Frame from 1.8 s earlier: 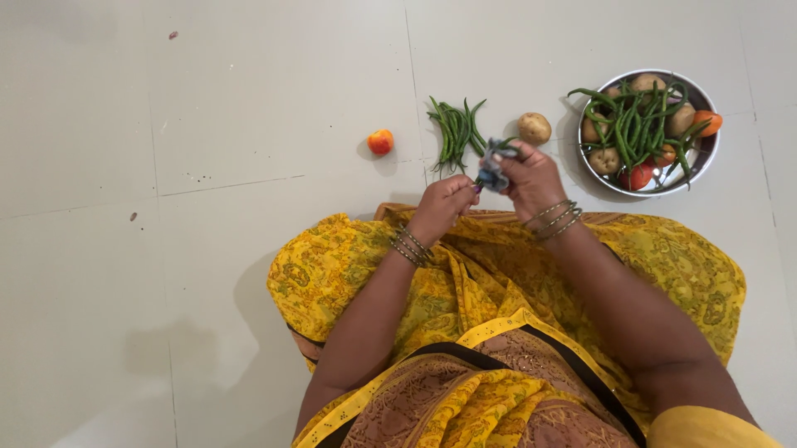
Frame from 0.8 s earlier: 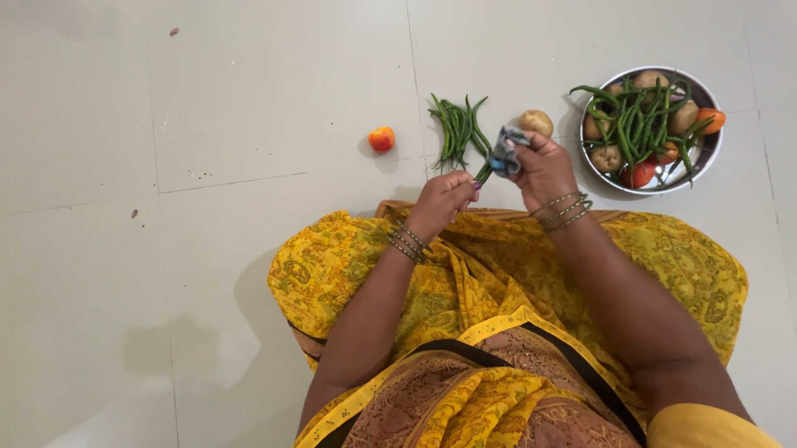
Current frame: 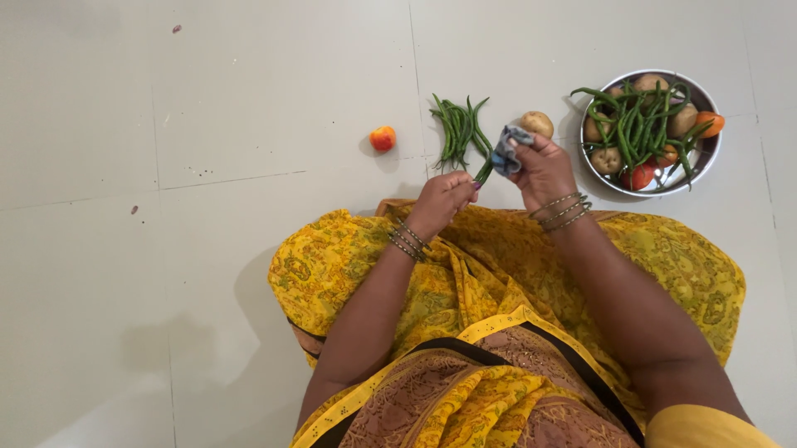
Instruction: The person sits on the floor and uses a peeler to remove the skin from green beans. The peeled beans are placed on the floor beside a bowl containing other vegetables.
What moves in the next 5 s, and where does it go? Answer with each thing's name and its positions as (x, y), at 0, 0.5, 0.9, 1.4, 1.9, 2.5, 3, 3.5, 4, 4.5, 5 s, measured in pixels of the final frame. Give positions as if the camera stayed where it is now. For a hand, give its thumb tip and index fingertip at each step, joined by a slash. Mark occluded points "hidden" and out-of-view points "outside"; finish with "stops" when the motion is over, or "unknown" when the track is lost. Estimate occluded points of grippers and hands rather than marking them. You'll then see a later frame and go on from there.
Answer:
small blue-grey cloth: (509, 151) (503, 155) (480, 180) (483, 179) (500, 162) (503, 157) (505, 156) (490, 176) (480, 184) (489, 176) (499, 162)
small bunch of green chillies: (487, 169) (484, 173) (492, 156) (493, 155) (484, 173) (484, 174) (486, 177) (498, 152) (491, 157) (493, 150) (482, 179)
right hand: (514, 142)/(511, 136) (512, 146)/(507, 140) (485, 168)/(483, 168) (487, 167)/(484, 165) (502, 154)/(500, 149) (510, 149)/(506, 143) (514, 144)/(509, 139) (500, 159)/(497, 159) (485, 169)/(485, 171) (492, 162)/(490, 162) (509, 148)/(507, 149)

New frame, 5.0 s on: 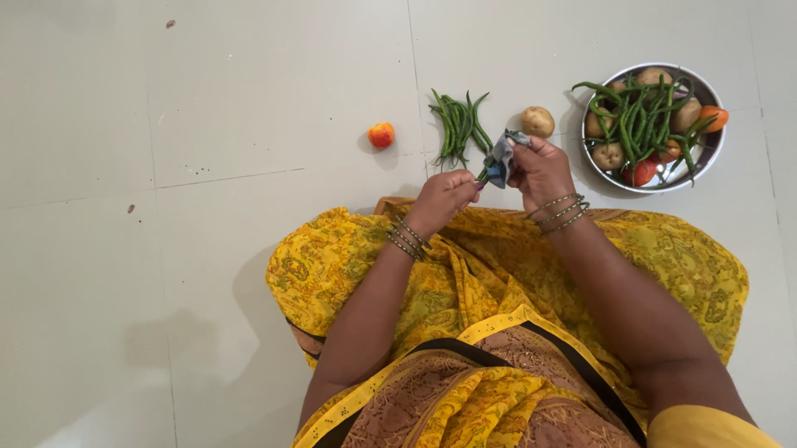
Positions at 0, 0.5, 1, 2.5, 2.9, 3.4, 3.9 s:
small blue-grey cloth: (501, 158) (494, 166) (528, 136) (488, 163) (476, 178) (480, 172) (494, 160)
small bunch of green chillies: (483, 175) (485, 171) (483, 153) (481, 169) (489, 140) (491, 141) (482, 167)
right hand: (511, 144)/(509, 145) (503, 149)/(503, 151) (542, 127)/(549, 112) (496, 160)/(485, 150) (488, 175)/(475, 163) (491, 168)/(479, 156) (502, 155)/(493, 141)

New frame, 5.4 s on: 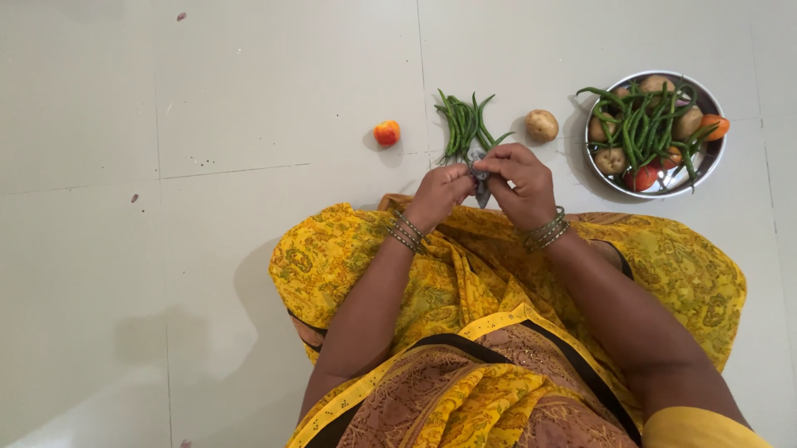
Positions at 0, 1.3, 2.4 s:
small blue-grey cloth: (479, 180) (478, 180) (529, 136)
small bunch of green chillies: (497, 142) (496, 141) (490, 161)
right hand: (492, 173)/(480, 162) (488, 173)/(479, 162) (537, 125)/(535, 118)

